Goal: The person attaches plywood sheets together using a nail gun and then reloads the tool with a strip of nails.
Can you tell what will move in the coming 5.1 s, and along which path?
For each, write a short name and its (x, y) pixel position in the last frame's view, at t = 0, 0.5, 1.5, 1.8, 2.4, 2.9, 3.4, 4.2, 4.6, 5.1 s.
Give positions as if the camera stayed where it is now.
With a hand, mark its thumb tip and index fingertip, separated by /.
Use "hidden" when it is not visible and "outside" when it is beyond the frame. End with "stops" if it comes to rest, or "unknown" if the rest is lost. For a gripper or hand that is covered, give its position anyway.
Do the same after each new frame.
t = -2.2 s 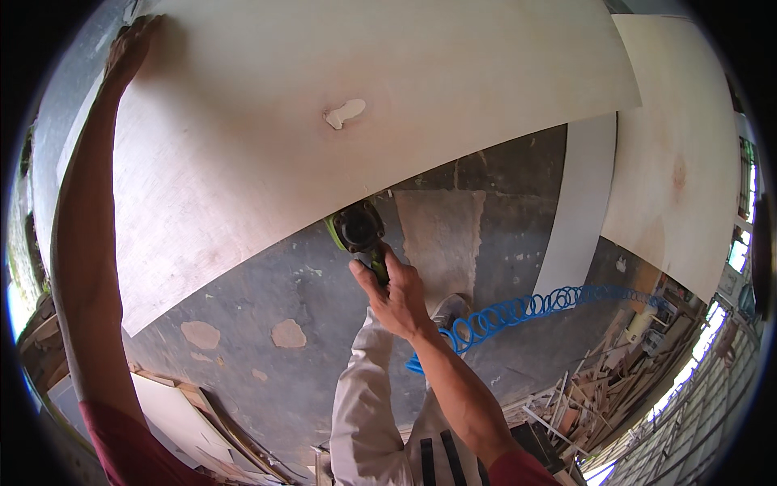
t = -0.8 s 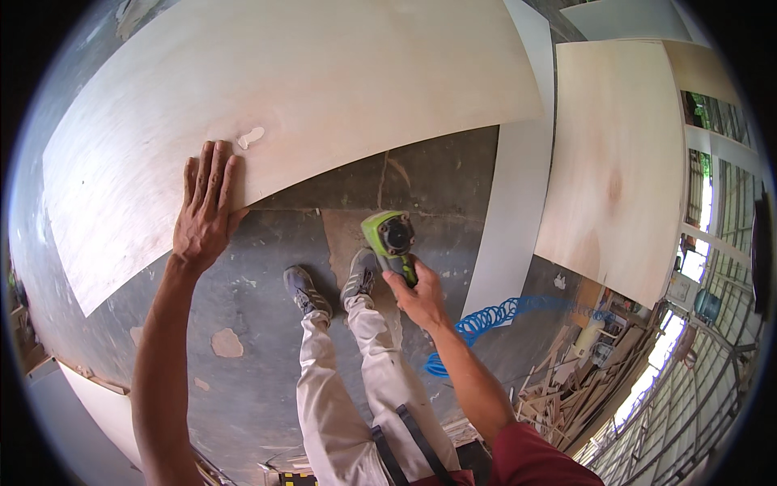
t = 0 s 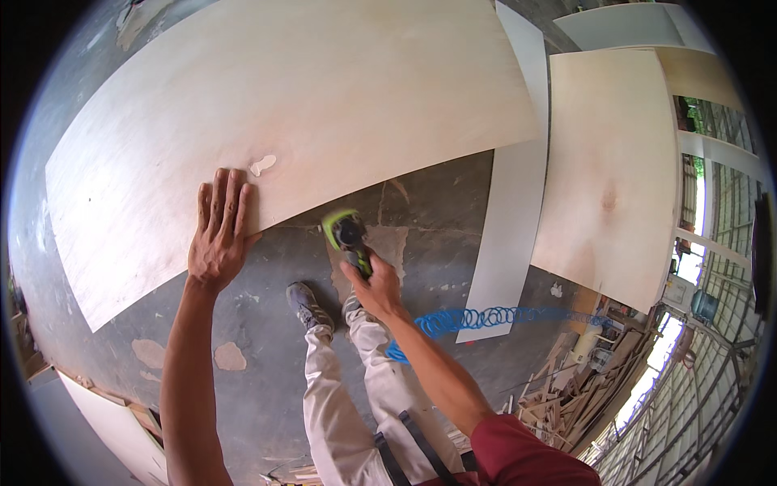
green pneumatic nail gun: (348, 237) (476, 214) (474, 190) (470, 190) (446, 196) (406, 204) (379, 214) (322, 230) (336, 242) (390, 340)
right hand: (346, 267)/(358, 247) (461, 258)/(459, 229) (463, 229)/(459, 208) (458, 233)/(455, 211) (437, 243)/(433, 219) (401, 256)/(399, 236) (377, 269)/(381, 253) (324, 287)/(337, 283) (333, 298)/(345, 288) (387, 371)/(396, 352)

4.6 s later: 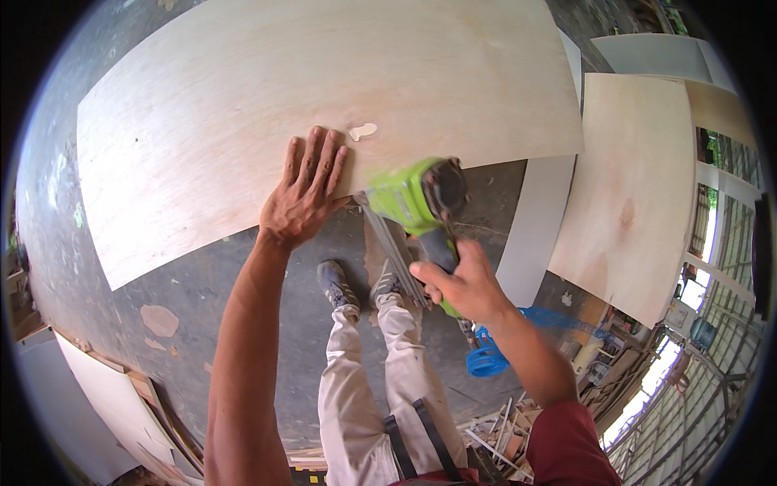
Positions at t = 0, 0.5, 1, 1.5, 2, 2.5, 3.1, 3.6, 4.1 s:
green pneumatic nail gun: (420, 216) (434, 320) (373, 302) (296, 256) (288, 240) (295, 233) (284, 238) (359, 286) (415, 266)
left hand: (341, 202)/(343, 144) (197, 175)/(198, 165) (105, 229)/(99, 245) (107, 229)/(101, 245) (108, 233)/(102, 247) (110, 234)/(105, 247) (146, 242)/(124, 214) (167, 263)/(143, 219) (164, 260)/(141, 220)
right hand: (414, 267)/(420, 261) (429, 349)/(437, 333) (372, 328)/(384, 311) (292, 281)/(307, 274) (282, 265)/(300, 261) (282, 259)/(296, 260) (274, 267)/(289, 265) (348, 312)/(359, 305) (391, 310)/(399, 275)

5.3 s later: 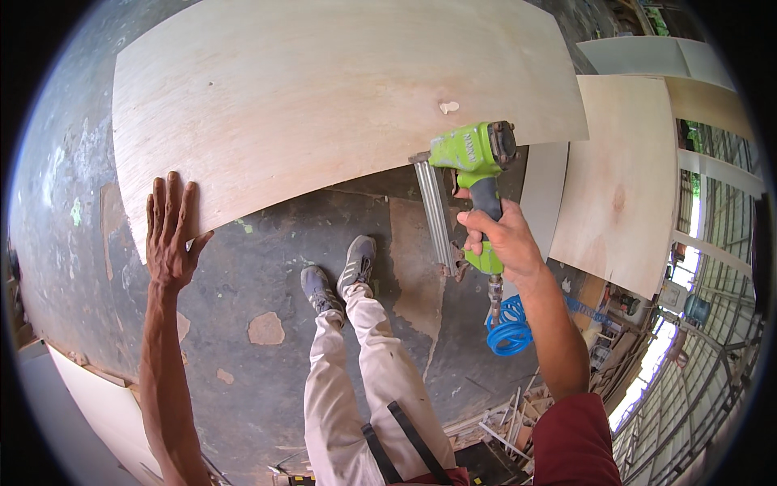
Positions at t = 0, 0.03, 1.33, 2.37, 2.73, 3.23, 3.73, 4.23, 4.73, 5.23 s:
green pneumatic nail gun: (471, 174) (471, 173) (396, 187) (361, 298) (331, 289) (253, 284) (236, 255) (252, 274) (368, 253) (363, 206)
left hand: (215, 232)/(192, 182) (215, 233)/(192, 181) (219, 232)/(194, 180) (204, 231)/(146, 201) (180, 245)/(143, 219) (178, 244)/(150, 225) (183, 242)/(154, 224) (186, 243)/(155, 227) (178, 245)/(153, 229) (179, 245)/(151, 229)
right hand: (461, 215)/(457, 199) (461, 216)/(457, 199) (392, 240)/(390, 220) (363, 328)/(369, 312) (331, 322)/(340, 308) (252, 316)/(264, 292) (226, 292)/(241, 288) (245, 308)/(262, 294) (351, 297)/(360, 272) (350, 254)/(361, 229)

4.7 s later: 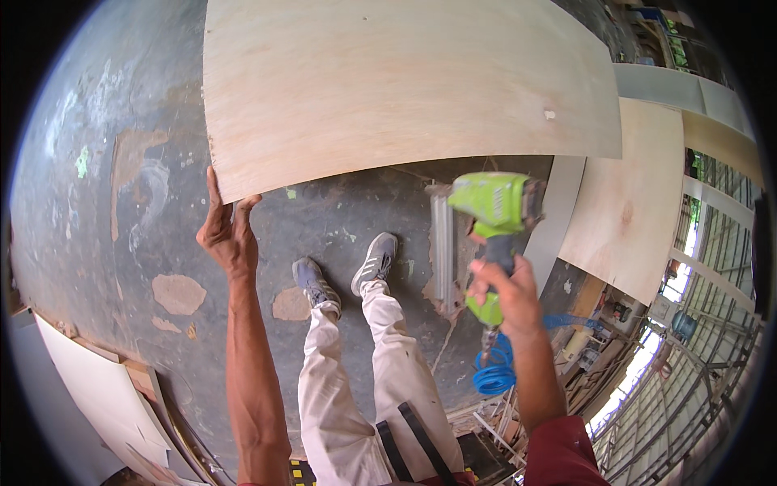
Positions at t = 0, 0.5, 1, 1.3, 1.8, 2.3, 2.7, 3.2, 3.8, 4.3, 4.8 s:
green pneumatic nail gun: (488, 225) (503, 183) (495, 187) (473, 184) (437, 188) (412, 188) (378, 189) (337, 193) (300, 198) (441, 288) (456, 335)
left hand: (250, 193)/(217, 170) (249, 194)/(215, 170) (255, 192)/(218, 168) (254, 191)/(221, 167) (261, 191)/(220, 166) (268, 190)/(225, 163) (272, 189)/(227, 162) (272, 188)/(232, 162) (261, 200)/(228, 161) (268, 195)/(229, 169) (204, 189)/(184, 177)
right hand: (474, 264)/(470, 242) (494, 222)/(487, 203) (484, 226)/(479, 207) (459, 229)/(454, 207) (428, 237)/(425, 218) (402, 243)/(400, 226) (369, 249)/(374, 237) (333, 255)/(341, 236) (303, 261)/(309, 236) (439, 320)/(451, 298) (453, 358)/(463, 352)

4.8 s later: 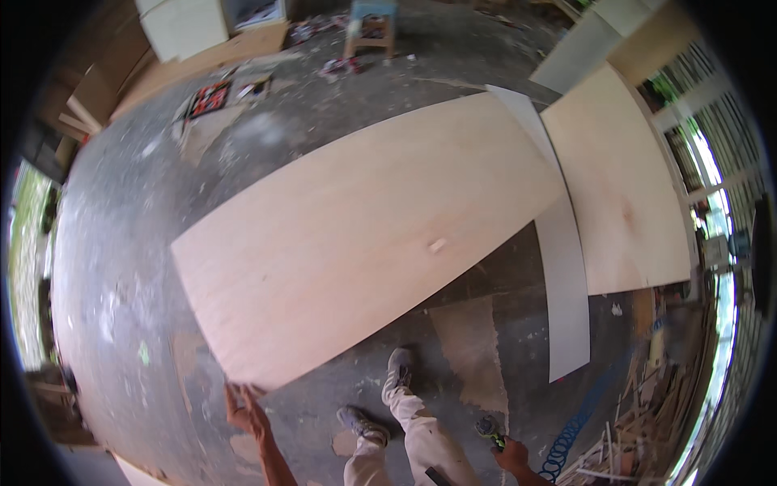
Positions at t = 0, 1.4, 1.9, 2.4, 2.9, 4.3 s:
green pneumatic nail gun: (490, 431) (564, 295) (555, 172) (528, 113) (528, 109) (517, 112)
left hand: (245, 386)/(230, 380) (406, 138)/(397, 146) (403, 145)/(397, 157) stops
right hand: (491, 451)/(504, 442) (567, 310)/(570, 307) (558, 182)/(557, 187) (530, 123)/(526, 126) (529, 118)/(525, 120) (521, 122)/(517, 124)

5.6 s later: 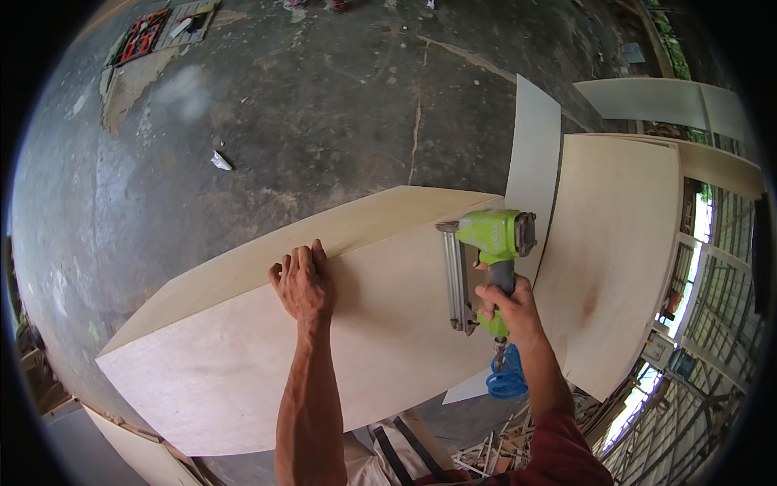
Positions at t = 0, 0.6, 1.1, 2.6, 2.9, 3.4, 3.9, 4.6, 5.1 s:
green pneumatic nail gun: (489, 253) (454, 265) (425, 277) (385, 297) (412, 340) (380, 408) (336, 352) (351, 301) (349, 302)
left hand: (316, 244)/(313, 264) (317, 244)/(315, 263) (319, 244)/(315, 263) (309, 248)/(315, 260) (316, 239)/(319, 252) (209, 284)/(204, 283) (179, 301)/(177, 305) stops
right hand: (477, 290)/(475, 270) (442, 305)/(442, 289) (417, 318)/(424, 315) (377, 339)/(386, 335) (396, 376)/(404, 377) (363, 434)/(366, 413) (317, 385)/(327, 359) (331, 336)/(344, 310) (329, 338)/(342, 313)

